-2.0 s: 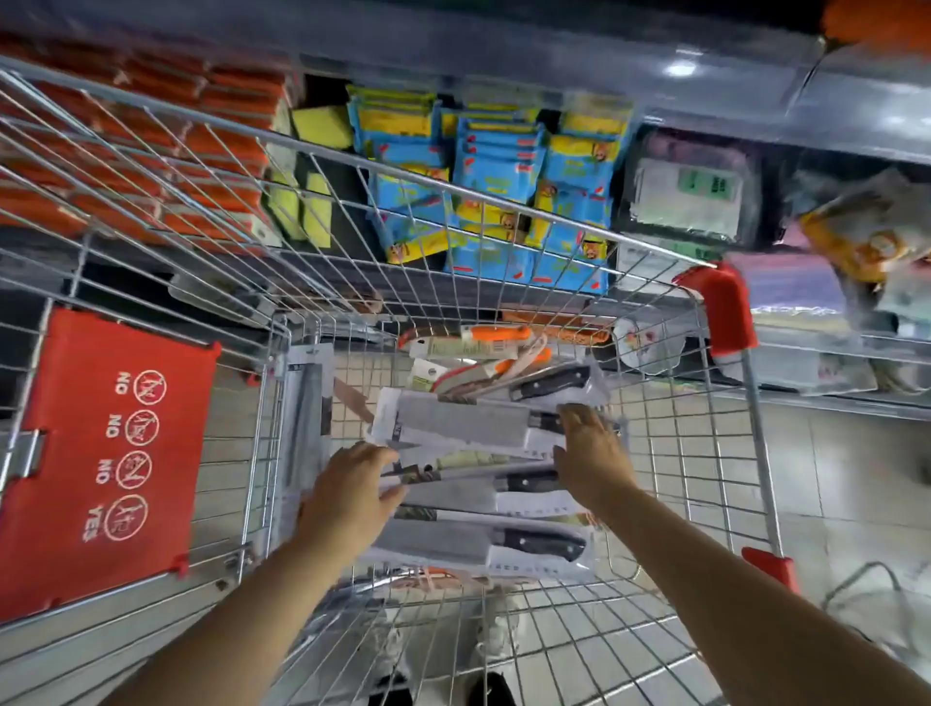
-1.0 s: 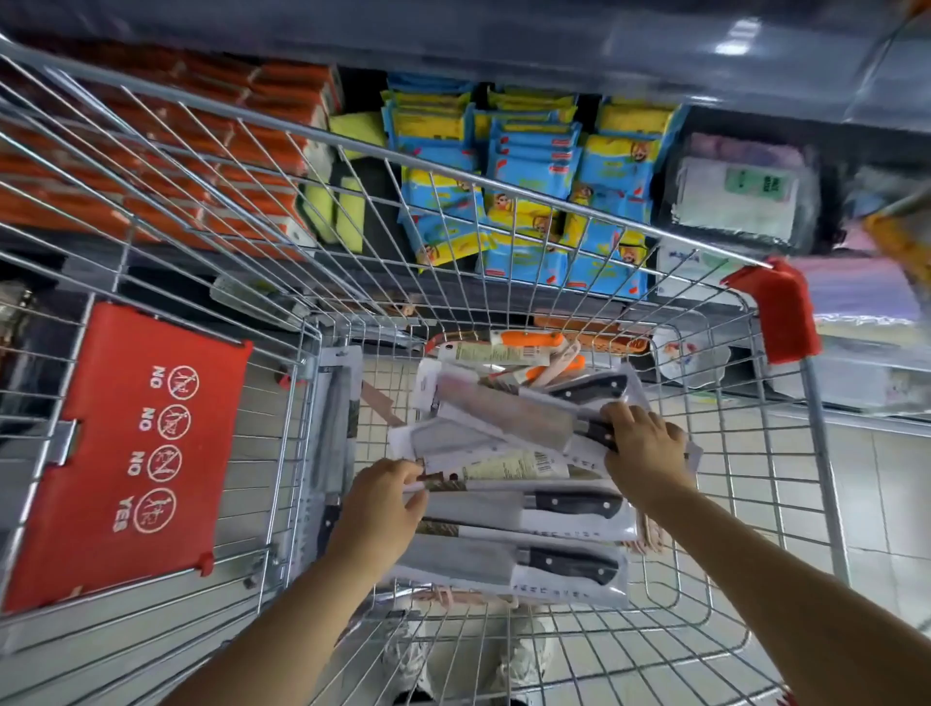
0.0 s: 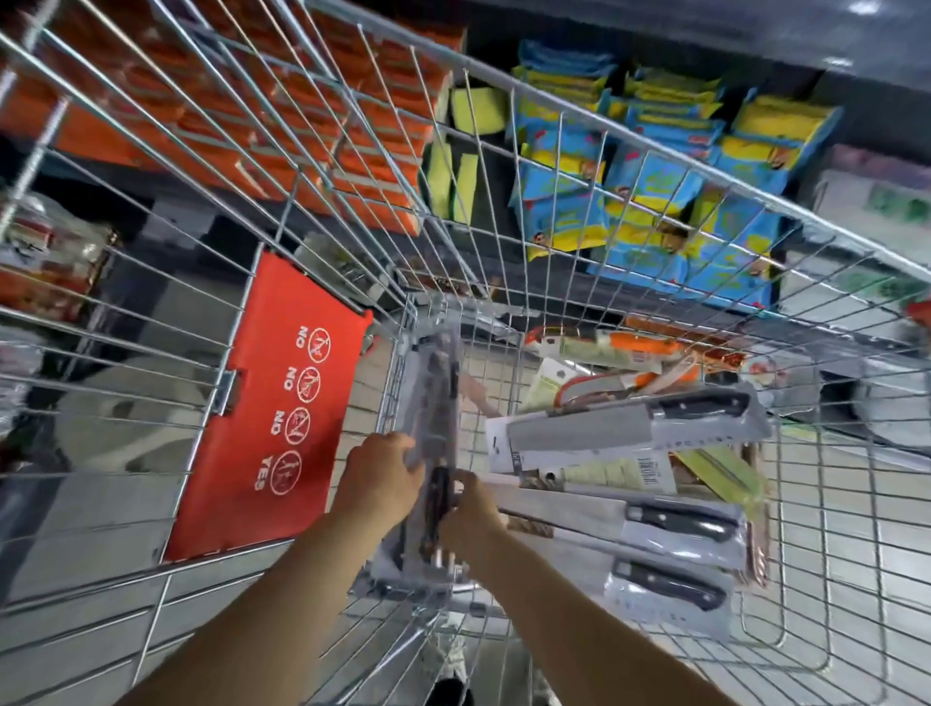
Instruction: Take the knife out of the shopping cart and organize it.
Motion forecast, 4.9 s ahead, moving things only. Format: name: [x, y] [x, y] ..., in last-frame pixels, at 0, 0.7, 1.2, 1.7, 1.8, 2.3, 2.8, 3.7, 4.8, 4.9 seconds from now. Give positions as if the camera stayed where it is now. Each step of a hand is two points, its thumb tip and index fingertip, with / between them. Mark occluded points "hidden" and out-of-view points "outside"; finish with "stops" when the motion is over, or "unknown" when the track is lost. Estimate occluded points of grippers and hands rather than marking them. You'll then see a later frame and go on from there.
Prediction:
packaged black-handled kitchen knife: [628, 428] [618, 427] [620, 431] [636, 437] [631, 443] [523, 421] [445, 429] [492, 465] stops
packaged black-handled kitchen knife: [608, 520] [608, 520] [608, 520] [608, 520] [608, 520] [608, 520] [583, 511] [669, 483] [707, 431] [717, 424]
packaged black-handled kitchen knife: [596, 575] [596, 575] [596, 575] [596, 575] [596, 575] [596, 575] [596, 575] [595, 572] [660, 570] [649, 567]
left hand: [417, 455]/[409, 438] [471, 477]/[457, 445] [534, 479]/[523, 446] [631, 482]/[619, 473] [652, 510]/[643, 515] [489, 507]/[475, 487] [409, 477]/[395, 463] [627, 557]/[636, 520] [707, 570]/[710, 527] [693, 563]/[694, 516]
right hand: [436, 514]/[443, 481] [677, 448]/[650, 381] [710, 444]/[695, 420] [669, 496]/[684, 474] [656, 514]/[656, 492] [629, 521]/[623, 475] [671, 517]/[648, 467] [759, 495]/[730, 446] [784, 472]/[770, 444] [780, 473]/[776, 448]

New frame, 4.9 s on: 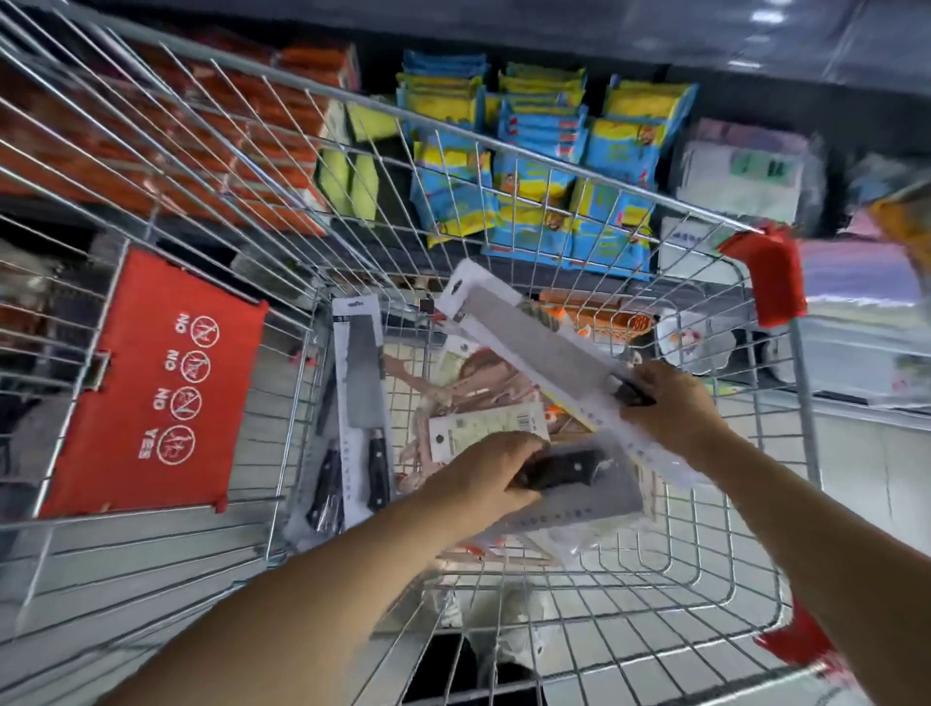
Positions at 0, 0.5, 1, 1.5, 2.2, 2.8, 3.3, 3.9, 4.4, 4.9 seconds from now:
packaged black-handled kitchen knife: [564, 367] [551, 413] [444, 439] [369, 425] [369, 407] stops
packaged black-handled kitchen knife: [502, 495] [400, 395] [332, 430] [307, 442] [318, 430] [317, 417] stops
pink sheathed paring knife: [415, 383] [415, 383] [415, 383] [415, 383] [415, 383] [424, 370] [425, 360] [541, 372] [541, 434] [565, 454]
left hand: [543, 489]/[548, 450] [396, 346]/[371, 325] [340, 360]/[321, 355] [315, 361]/[305, 336] [377, 426]/[359, 361] [355, 454]/[386, 416] [371, 419]/[393, 398] [436, 409]/[420, 397] [432, 464]/[417, 456] [428, 463]/[428, 464]
right hand: [628, 406]/[627, 385] [593, 458]/[596, 441] [455, 495]/[472, 485] [361, 463]/[379, 449] [435, 407]/[443, 377] [446, 374]/[450, 387] [472, 363]/[460, 367] [603, 391]/[592, 395] [614, 438]/[604, 440] [651, 457]/[630, 455]

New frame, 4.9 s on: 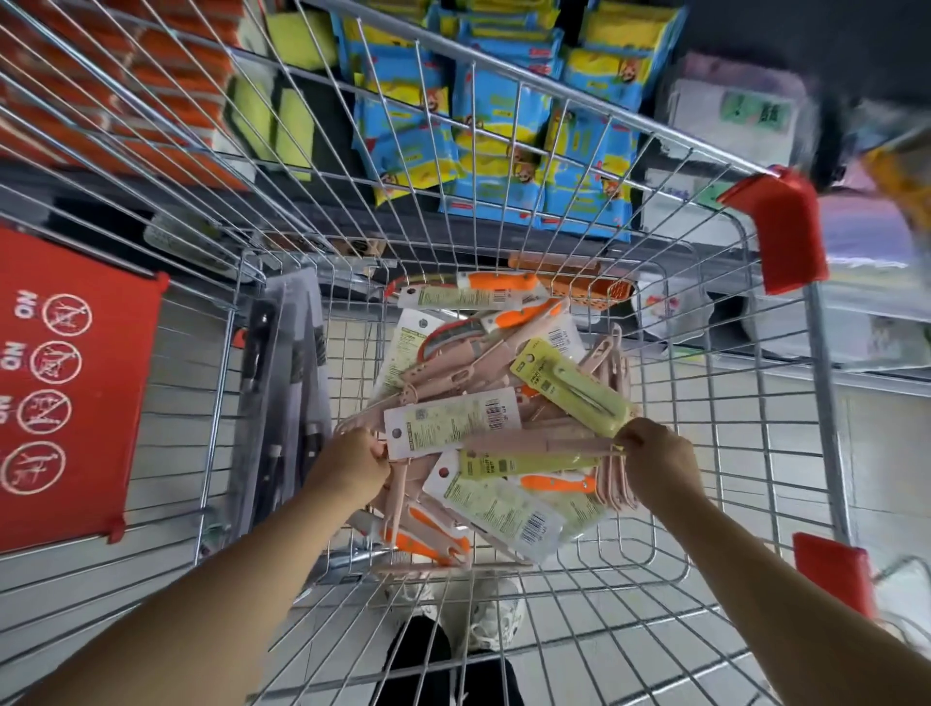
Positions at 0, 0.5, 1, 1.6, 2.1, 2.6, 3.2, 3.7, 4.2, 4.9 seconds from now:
pink sheathed paring knife: [541, 443] [518, 495] stops
folding knife on yellow-green card: [572, 387] [566, 387] [563, 394] [583, 367] [368, 341] [344, 317] [349, 323] stops
curved knife with orange handle: [463, 281] [463, 281] [463, 281] [463, 281] [463, 281] [459, 281] [469, 293] [613, 360] [609, 352] [605, 335]
small carded folding knife: [452, 422] [452, 422] [456, 421] [445, 420] [431, 425] stops
left hand: [386, 459]/[386, 461] [440, 443]/[434, 387] [434, 448]/[418, 380] [415, 419]/[399, 371] [313, 378]/[292, 336] [369, 397]/[353, 354] [416, 411]/[406, 370] [446, 443]/[447, 379] [477, 416]/[466, 352] [428, 443]/[407, 397]
right hand: [636, 443]/[613, 442] [579, 431]/[579, 391] [560, 433]/[594, 380] [591, 385]/[595, 378] [365, 339]/[380, 313] [490, 309]/[481, 266] [510, 308]/[506, 288] [616, 400]/[626, 410] [604, 377]/[614, 371] [583, 375]/[562, 364]

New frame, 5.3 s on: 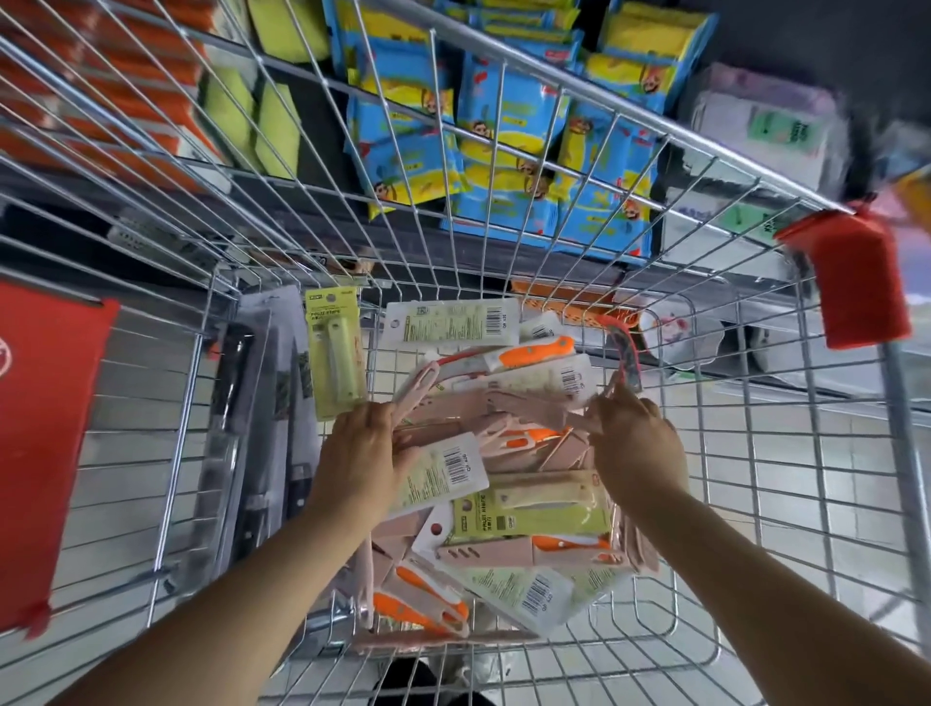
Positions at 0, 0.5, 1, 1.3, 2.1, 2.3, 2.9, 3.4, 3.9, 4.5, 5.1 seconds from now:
small carded folding knife: [527, 381] [527, 381] [527, 381] [515, 382] [539, 385] [533, 351] [326, 362] [329, 348] [329, 348] hidden hidden
small carded folding knife: hidden hidden hidden hidden [446, 401] [446, 401] [446, 401] [446, 401] [407, 391] [324, 347] [303, 347]
small carded folding knife: hidden hidden hidden hidden hidden hidden hidden hidden [525, 381] [510, 373] [447, 346]
pink sheathed paring knife: [541, 410] [539, 463] [523, 535] stops
left hand: [425, 445]/[394, 409] [418, 475]/[408, 437] [406, 431]/[388, 391] [423, 432]/[406, 369] [422, 435]/[409, 376] [393, 416]/[377, 369] [345, 424]/[326, 382] [391, 406]/[389, 379] [376, 397]/[373, 393] [324, 362]/[299, 335] [333, 401]/[323, 359]
right hand: [606, 422]/[590, 411] [581, 462]/[563, 445] [551, 387]/[528, 348] [569, 388]/[534, 343] [605, 374]/[589, 372] [577, 367]/[567, 365] [456, 374]/[439, 331] [554, 381]/[511, 331] [591, 411]/[550, 376] [535, 384]/[531, 332] [484, 336]/[485, 319]

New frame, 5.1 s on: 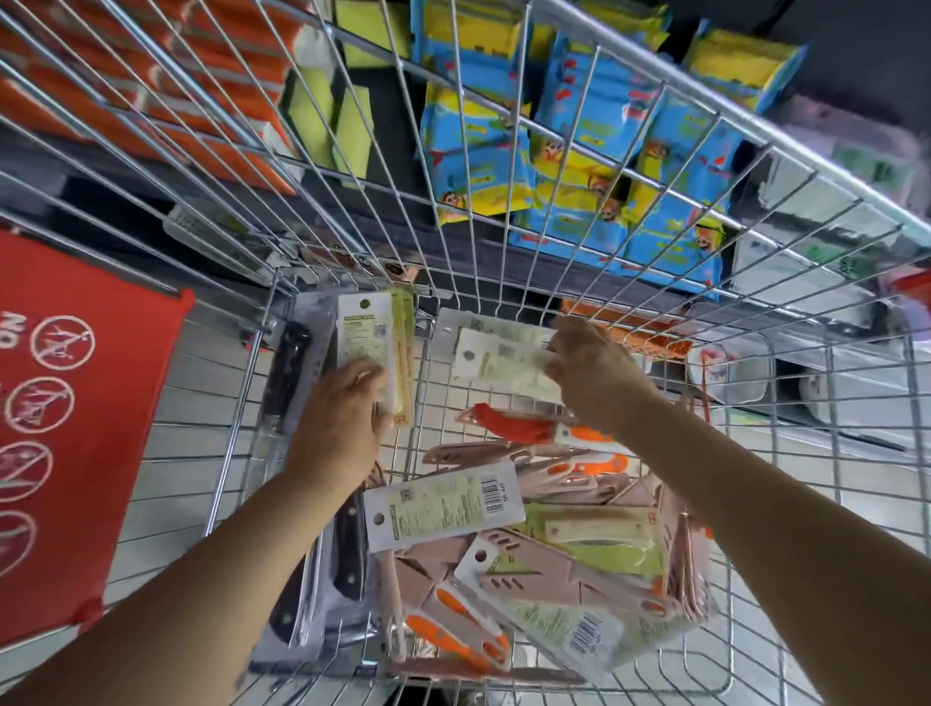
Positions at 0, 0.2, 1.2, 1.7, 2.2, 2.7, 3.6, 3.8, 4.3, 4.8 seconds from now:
small carded folding knife: [367, 354] [365, 356] [371, 374] stops
small carded folding knife: [512, 365] [491, 361] [436, 411] stops
small carded folding knife: [498, 333] [492, 330] [458, 376] stops
small carded folding knife: [444, 505] [444, 505] [444, 505] [446, 506] [448, 510] [459, 488] [356, 364] [344, 357] stops
cream folding knife on yellow card: [589, 536] [589, 536] [589, 536] [589, 536] [598, 526] [597, 526] [423, 365] stops
pink sheathed paring knife: [579, 568] [579, 568] [579, 568] [579, 568] [579, 568] [579, 568] [579, 568] [579, 568] [579, 559] [655, 473]
left hand: [386, 410]/[380, 366] [386, 411]/[384, 361] [452, 518]/[443, 480] [520, 576]/[523, 504] [551, 532]/[563, 483] [461, 532]/[461, 460] [355, 391]/[344, 348] [434, 469]/[433, 427] [500, 527]/[498, 480] [502, 520]/[493, 484]
right hand: [548, 358]/[548, 339] [523, 367]/[531, 330] [581, 479]/[567, 470] [601, 588]/[603, 511] [617, 551]/[618, 507] [647, 555]/[637, 495] [512, 464]/[503, 425] [570, 548]/[567, 508] [605, 582]/[592, 533] [665, 522]/[671, 513]

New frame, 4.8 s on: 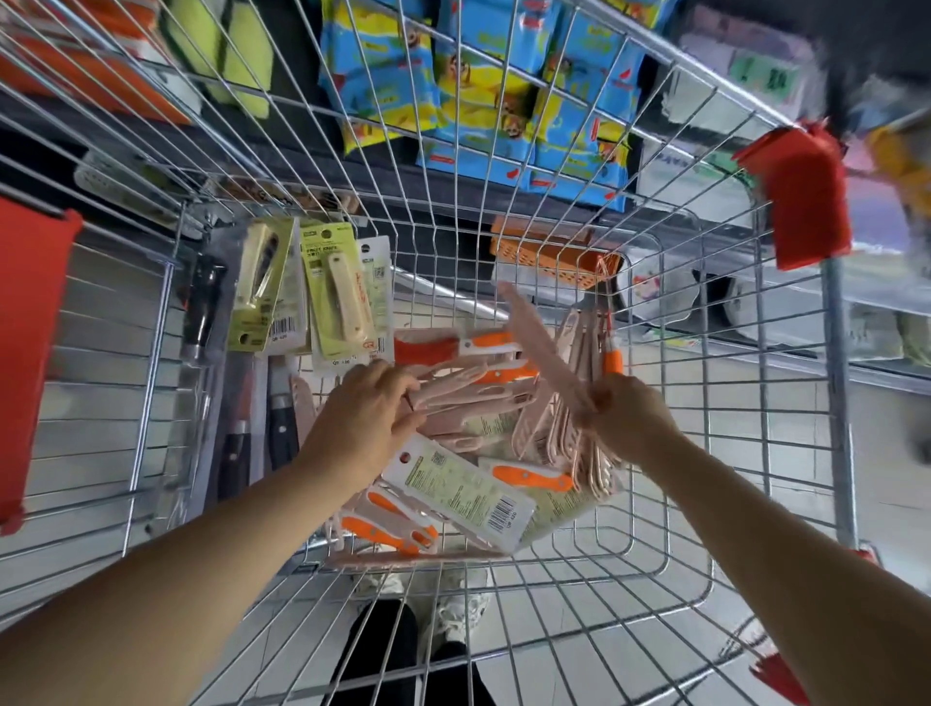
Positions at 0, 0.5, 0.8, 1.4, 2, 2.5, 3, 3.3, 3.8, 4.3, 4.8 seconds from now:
curved knife with orange-white handle: [465, 346] [465, 346] [465, 346] [465, 346] [471, 347] [540, 334] [586, 344] stops
green knife in wide carded pack: [458, 491] [467, 494] [447, 489] [339, 284] [278, 285] stops
pink sheathed paring knife: [553, 364] [565, 337] [552, 330] stops
left hand: [420, 421]/[411, 391] [429, 484]/[439, 423] [416, 460]/[424, 447] [294, 271]/[290, 267] [311, 359]/[321, 336] [388, 406]/[399, 376] [436, 404]/[434, 362] [441, 397]/[435, 372] [428, 419]/[434, 400] [437, 435]/[431, 406] [431, 464]/[432, 414]
right hand: [570, 412]/[577, 405] [534, 431]/[528, 404] [517, 389]/[505, 367] [449, 311]/[447, 294] [512, 360]/[481, 320] [553, 363]/[561, 344] [582, 369]/[589, 347] [528, 393]/[507, 370] [484, 420]/[467, 385] [500, 418]/[488, 395] [539, 453]/[519, 414]

